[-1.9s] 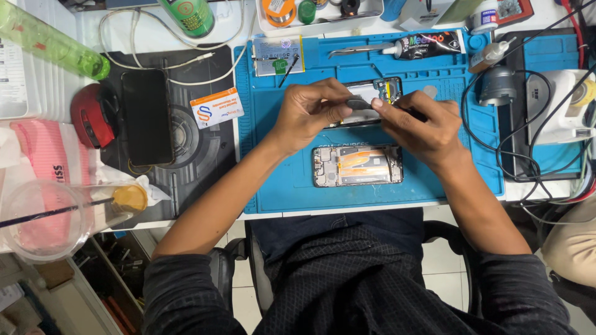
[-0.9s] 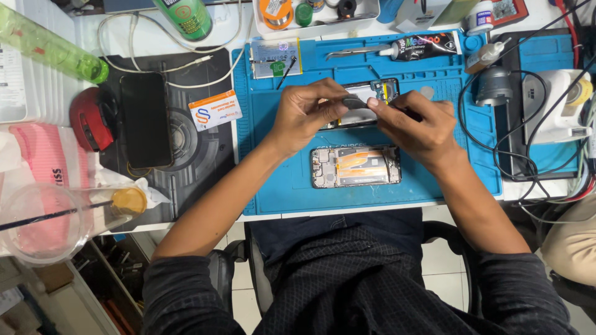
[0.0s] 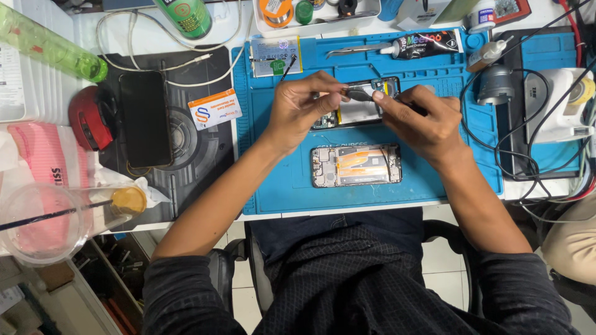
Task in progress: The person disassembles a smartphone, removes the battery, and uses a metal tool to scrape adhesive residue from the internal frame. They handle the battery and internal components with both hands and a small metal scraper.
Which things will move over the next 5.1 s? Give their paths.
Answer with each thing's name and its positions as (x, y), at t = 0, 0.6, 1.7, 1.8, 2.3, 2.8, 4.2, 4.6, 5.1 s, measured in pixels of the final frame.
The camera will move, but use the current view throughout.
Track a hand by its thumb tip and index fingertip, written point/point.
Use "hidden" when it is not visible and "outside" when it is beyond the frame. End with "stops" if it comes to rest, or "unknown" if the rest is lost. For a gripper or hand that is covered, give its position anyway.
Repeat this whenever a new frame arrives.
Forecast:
black and red toothbrush: (399, 101) (397, 109) (402, 101) (395, 103) (395, 103) (401, 101) (401, 88) (376, 101) (349, 99)
tiny black phone component: (345, 92) hidden (346, 90) hidden hidden hidden (289, 113) (287, 116) (282, 124)
left hand: (340, 103)/(345, 95) (348, 111)/(353, 102) (341, 100)/(348, 91) (344, 103)/(350, 93) (345, 104)/(351, 95) (345, 103)/(352, 98) (288, 107)/(290, 97) (286, 125)/(287, 110) (281, 134)/(281, 107)
right hand: (384, 110)/(375, 96) (383, 111)/(373, 101) (384, 104)/(377, 90) (383, 105)/(373, 94) (383, 104)/(375, 95) (388, 102)/(379, 91) (389, 89)/(384, 67) (362, 107)/(363, 81) (347, 111)/(345, 103)

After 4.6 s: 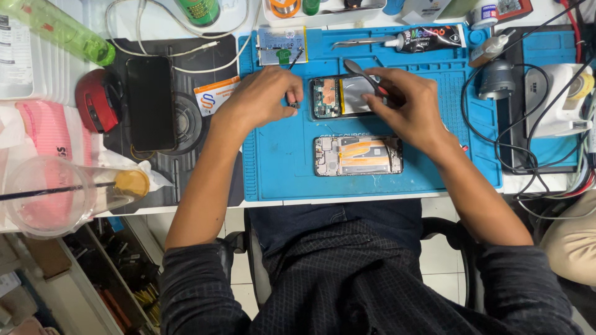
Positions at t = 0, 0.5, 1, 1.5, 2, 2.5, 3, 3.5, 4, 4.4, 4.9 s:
black and red toothbrush: (383, 90) (356, 89) (345, 97) (348, 99) (350, 101) (353, 102) (350, 101) (351, 103) (352, 105) (350, 102) (363, 91)
tiny black phone component: (294, 105) (289, 113) (286, 119) hidden hidden hidden hidden hidden hidden hidden hidden
left hand: (292, 114)/(294, 99) (287, 123)/(288, 96) (289, 138)/(288, 101) (322, 122)/(327, 47) (322, 119)/(329, 53) (321, 119)/(329, 63) (320, 120)/(326, 69) (321, 119)/(326, 69) (322, 119)/(325, 67) (324, 119)/(327, 62) (344, 111)/(335, 71)
right hand: (368, 96)/(370, 71) (353, 101)/(352, 93) (344, 108)/(341, 101) (342, 110)/(341, 100) (340, 109)/(340, 99) (344, 112)/(342, 103) (343, 106)/(342, 100) (343, 113)/(343, 101) (344, 116)/(343, 101) (345, 118)/(346, 103) (359, 105)/(358, 98)

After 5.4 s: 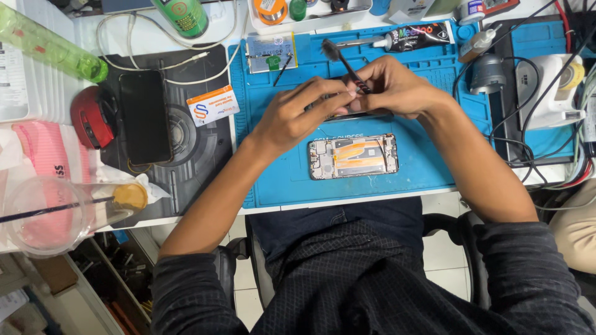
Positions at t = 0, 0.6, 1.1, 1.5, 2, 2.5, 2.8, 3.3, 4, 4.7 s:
black and red toothbrush: (359, 82) (361, 78) (368, 65) (362, 78) (368, 77) (369, 81) (373, 84) (378, 81) (380, 81) (383, 81)
left hand: (344, 109)/(350, 94) (336, 104)/(346, 95) (325, 79)/(327, 71) (316, 77)/(318, 68) (314, 77)/(322, 65) (323, 89)/(326, 77) (324, 95)/(326, 85) (322, 94)/(324, 83) (327, 98)/(329, 85) (327, 96)/(328, 87)
right hand: (352, 108)/(349, 100) (350, 105)/(346, 99) (352, 73)/(351, 70) (349, 77)/(344, 60) (354, 79)/(349, 64) (354, 81)/(349, 70) (358, 84)/(353, 74) (362, 82)/(360, 71) (367, 84)/(370, 69) (368, 85)/(372, 75)

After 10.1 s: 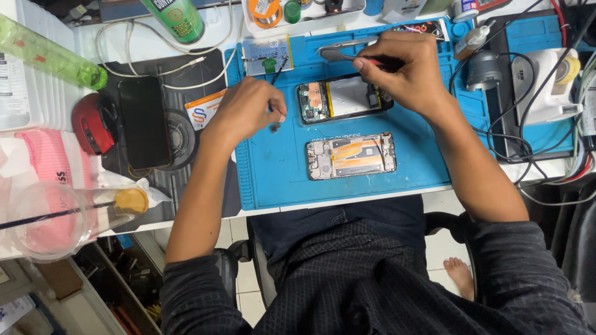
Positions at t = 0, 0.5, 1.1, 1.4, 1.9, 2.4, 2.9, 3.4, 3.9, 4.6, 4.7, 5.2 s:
black and red toothbrush: (372, 61) (370, 65) (367, 66) (366, 67) (356, 69) (336, 91) (336, 91) (335, 90) (334, 90) (339, 87) stops
left hand: (278, 116)/(281, 112) (312, 122)/(310, 112) (309, 113)/(308, 112) (310, 114)/(310, 111) (301, 113)/(310, 107) (306, 111)/(308, 97) (298, 117)/(308, 102) (303, 114)/(310, 108) (311, 115)/(308, 108) (309, 111)/(312, 104) (297, 117)/(311, 106) (316, 121)/(316, 119)
right hand: (357, 63)/(363, 58) (354, 68)/(363, 62) (353, 70)/(361, 65) (353, 71)/(362, 66) (345, 85)/(352, 66) (330, 105)/(321, 88) (327, 106)/(323, 88) (326, 103)/(323, 86) (327, 104)/(323, 86) (329, 106)/(322, 86) (329, 105)/(324, 86) (332, 104)/(327, 83)

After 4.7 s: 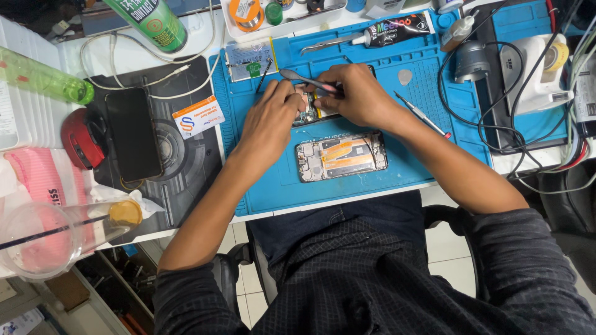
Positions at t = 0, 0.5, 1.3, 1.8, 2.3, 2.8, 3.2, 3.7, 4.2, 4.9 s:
black and red toothbrush: (327, 87) (329, 85) (337, 76) (332, 73) (338, 79) (335, 72) (338, 68) (483, 1) outside (333, 71)
tiny black phone component: hidden hidden (293, 88) (303, 81) (299, 78) (289, 74) (290, 75) (290, 68) (297, 71) hidden
left hand: (286, 119)/(298, 108) (304, 123)/(304, 121) (305, 94)/(309, 71) (300, 81)/(301, 73) (304, 81)/(305, 76) (284, 75)/(288, 62) (285, 80)/(289, 70) (287, 76)/(290, 63) (293, 81)/(296, 68) (287, 75)/(290, 67)
right hand: (316, 106)/(310, 87) (319, 104)/(313, 85) (324, 94)/(322, 80) (310, 89)/(312, 73) (318, 82)/(318, 66) (323, 73)/(319, 65) (329, 69)/(332, 61) outside/(446, 4) outside (330, 80)/(308, 66)

